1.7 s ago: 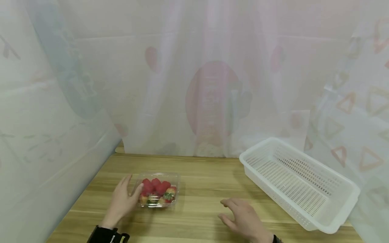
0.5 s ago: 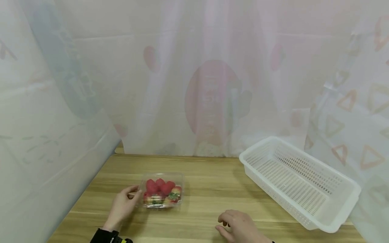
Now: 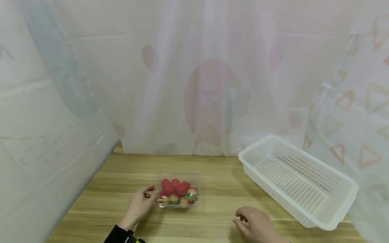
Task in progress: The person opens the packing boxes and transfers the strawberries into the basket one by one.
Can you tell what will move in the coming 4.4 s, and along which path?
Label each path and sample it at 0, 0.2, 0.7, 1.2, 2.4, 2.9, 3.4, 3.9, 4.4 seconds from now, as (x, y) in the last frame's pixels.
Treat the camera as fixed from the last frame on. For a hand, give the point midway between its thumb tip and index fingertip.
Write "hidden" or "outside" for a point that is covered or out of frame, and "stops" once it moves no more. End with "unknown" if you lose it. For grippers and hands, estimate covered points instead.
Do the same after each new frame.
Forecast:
clear plastic clamshell strawberry box: (179, 192) (188, 193) (207, 196) (214, 199) stops
left hand: (153, 188) (161, 189) (182, 192) (188, 193) (186, 192) (186, 195) stops
right hand: (229, 218) (238, 217) (252, 213) (253, 211) (191, 207) (185, 210) (185, 210) (186, 208) (188, 205)

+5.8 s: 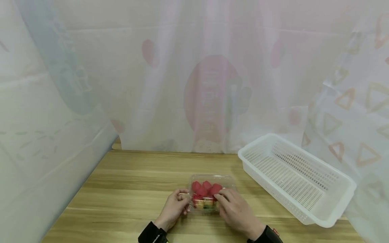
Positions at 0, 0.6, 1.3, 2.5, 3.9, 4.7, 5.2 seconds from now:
right hand: (211, 199) (213, 201) (215, 191) (226, 160) (226, 173) (217, 168) (196, 187)

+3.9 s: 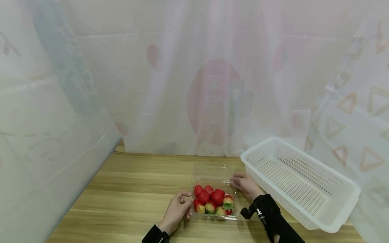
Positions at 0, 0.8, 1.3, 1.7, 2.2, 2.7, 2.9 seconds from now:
right hand: (228, 177) (220, 171) (199, 190) (197, 198) (197, 199) (197, 194) (198, 191)

